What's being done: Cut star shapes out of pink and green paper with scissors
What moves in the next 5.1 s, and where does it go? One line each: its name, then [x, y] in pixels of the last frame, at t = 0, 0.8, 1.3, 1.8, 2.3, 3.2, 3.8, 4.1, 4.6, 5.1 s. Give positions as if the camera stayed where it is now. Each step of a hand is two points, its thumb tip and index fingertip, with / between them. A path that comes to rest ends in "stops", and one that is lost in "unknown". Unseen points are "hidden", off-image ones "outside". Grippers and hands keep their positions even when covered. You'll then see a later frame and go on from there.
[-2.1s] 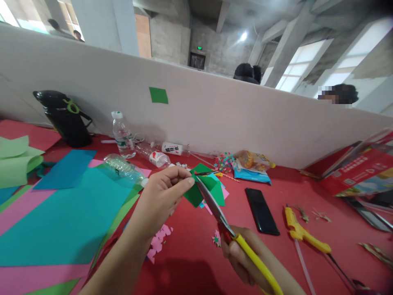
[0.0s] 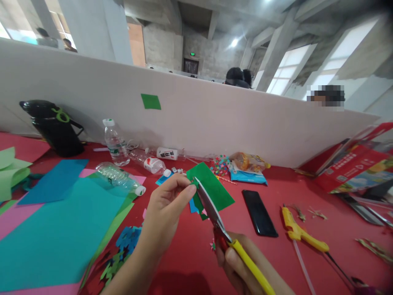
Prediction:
yellow and red handled scissors: [226, 236] [227, 237] [262, 208] [255, 206] [255, 214] [246, 228] [251, 225] [253, 223] [269, 212] [252, 219]
green paper with star cutouts: [210, 188] [208, 191] [223, 204] [231, 206] [232, 213] [225, 210] [228, 210] [229, 214] [238, 200] [209, 181]
small green paper star: hidden [193, 183] [212, 193] [212, 230] hidden hidden hidden hidden hidden hidden
left hand: [194, 184]/[193, 194] [194, 185]/[192, 195] [213, 197]/[210, 203] [211, 231]/[212, 239] [217, 235]/[217, 239] [229, 223]/[220, 225] [233, 228]/[225, 233] [239, 238]/[234, 244] [252, 218]/[247, 224] [216, 189]/[213, 196]
right hand: [227, 247]/[221, 261] [221, 245]/[223, 262] [239, 213]/[244, 232] [239, 204]/[234, 204] [238, 213]/[233, 208] [236, 231]/[249, 238] [239, 227]/[244, 233] [238, 226]/[247, 235] [250, 213]/[257, 218] [240, 221]/[249, 235]

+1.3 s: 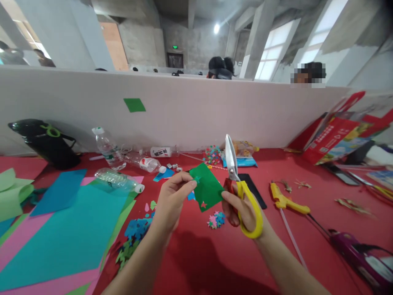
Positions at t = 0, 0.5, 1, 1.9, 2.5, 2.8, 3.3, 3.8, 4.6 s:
yellow and red handled scissors: [238, 185] [242, 187] [245, 194] [234, 206] [237, 203] [239, 201] [247, 188] [235, 196] [229, 207]
green paper with star cutouts: [206, 187] [221, 190] [224, 196] [215, 194] [216, 193] [218, 197] [221, 183] [193, 170] [182, 173]
small green paper star: [195, 179] [205, 213] hidden hidden hidden hidden hidden hidden hidden
left hand: [196, 183]/[194, 187] [205, 214]/[206, 220] [212, 217]/[213, 220] [218, 204]/[212, 208] [221, 207]/[216, 213] [226, 214]/[224, 220] [231, 194]/[229, 201] [198, 175]/[198, 182] [199, 179]/[200, 186]
right hand: [219, 192]/[226, 206] [227, 188]/[223, 188] [229, 195]/[225, 193] [225, 210]/[238, 214] [226, 205]/[232, 210] [227, 205]/[235, 212] [231, 191]/[238, 195] [224, 199]/[234, 210] [224, 208]/[231, 225]

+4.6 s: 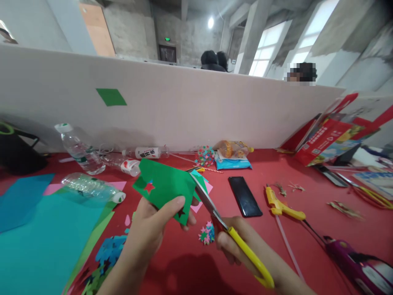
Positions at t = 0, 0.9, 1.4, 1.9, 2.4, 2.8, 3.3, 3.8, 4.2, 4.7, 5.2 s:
yellow and red handled scissors: [226, 228] [225, 232] [224, 232] [224, 232] [223, 233] [222, 232] [222, 231] [221, 229] [225, 222] [221, 219] [220, 223]
green paper with star cutouts: [167, 187] [161, 193] [159, 193] [157, 191] [154, 190] [153, 189] [154, 189] [153, 189] [160, 190] [158, 185] [155, 189]
left hand: [188, 195]/[190, 202] [183, 190]/[189, 213] [183, 189]/[186, 214] [182, 190]/[182, 208] [181, 190]/[178, 207] [182, 189]/[180, 209] [181, 189]/[178, 208] [182, 186]/[181, 205] [182, 188]/[184, 205] [179, 184]/[178, 199] [173, 186]/[175, 193]
right hand: [220, 235]/[228, 249] [215, 241]/[224, 252] [216, 235]/[225, 248] [213, 238]/[225, 250] [209, 240]/[225, 253] [211, 242]/[224, 253] [205, 240]/[222, 250] [207, 248]/[221, 245] [222, 240]/[228, 239] [225, 232]/[228, 229] [215, 244]/[230, 238]

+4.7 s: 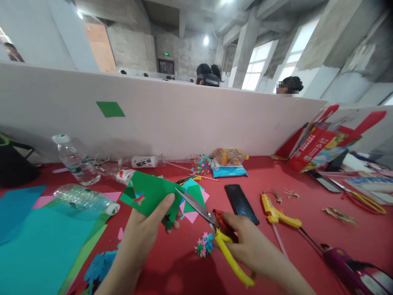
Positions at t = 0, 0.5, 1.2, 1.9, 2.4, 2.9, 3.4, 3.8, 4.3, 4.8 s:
yellow and red handled scissors: [216, 229] [215, 232] [217, 235] [216, 240] [210, 240] [209, 240] [209, 240] [208, 239] [201, 235] [172, 239]
green paper with star cutouts: [154, 194] [150, 199] [154, 206] [147, 208] [157, 210] [160, 211] [161, 211] [162, 211] [156, 206] [132, 213]
left hand: [174, 193]/[173, 208] [168, 195]/[170, 202] [173, 201]/[170, 223] [167, 201]/[158, 224] [177, 207]/[179, 209] [179, 204]/[181, 216] [180, 204]/[181, 222] [182, 203]/[183, 223] [174, 196]/[173, 215] [147, 206]/[151, 217]
right hand: [221, 242]/[223, 239] [210, 255]/[226, 248] [221, 250]/[225, 269] [214, 251]/[222, 264] [210, 256]/[203, 276] [208, 254]/[203, 273] [208, 251]/[203, 274] [208, 252]/[200, 270] [198, 243]/[197, 263] [160, 243]/[172, 266]

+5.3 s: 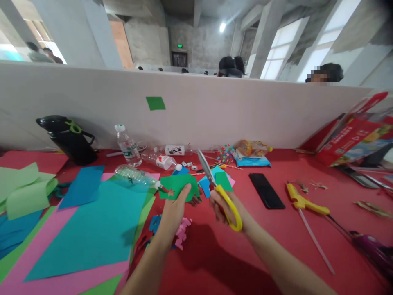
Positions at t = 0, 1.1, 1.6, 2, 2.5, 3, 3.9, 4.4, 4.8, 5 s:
yellow and red handled scissors: [216, 188] [265, 173] [250, 191] [245, 202] stops
green paper with star cutouts: hidden [237, 172] [205, 156] [201, 154] stops
right hand: [208, 190]/[212, 205] [249, 181]/[257, 194] [246, 205]/[247, 208] [247, 214]/[247, 222] [242, 213]/[245, 223] [241, 208]/[245, 222] [237, 208]/[246, 221] [240, 209]/[245, 224] [242, 205]/[246, 220] [239, 206]/[247, 219]

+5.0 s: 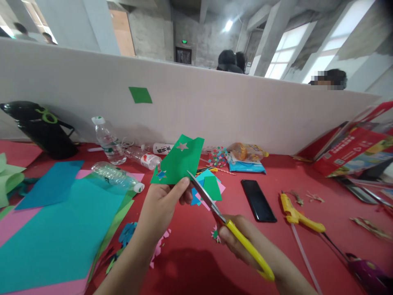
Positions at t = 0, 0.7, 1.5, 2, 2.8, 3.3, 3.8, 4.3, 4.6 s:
green paper with star cutouts: [181, 161] [174, 166] [171, 172] [171, 172] [175, 162] [180, 153] [179, 155] [181, 156] [183, 157]
left hand: [188, 178]/[190, 197] [180, 179]/[180, 195] [186, 181]/[187, 200] [187, 182]/[186, 202] [189, 175]/[192, 186] [182, 173]/[180, 186] [177, 174]/[179, 183] stops
right hand: [218, 230]/[229, 241] [220, 232]/[231, 245] [216, 231]/[212, 254] [216, 230]/[214, 255] [213, 225]/[223, 241] [208, 224]/[224, 241] [215, 230]/[228, 250] [219, 232]/[230, 245] [221, 233]/[232, 245]

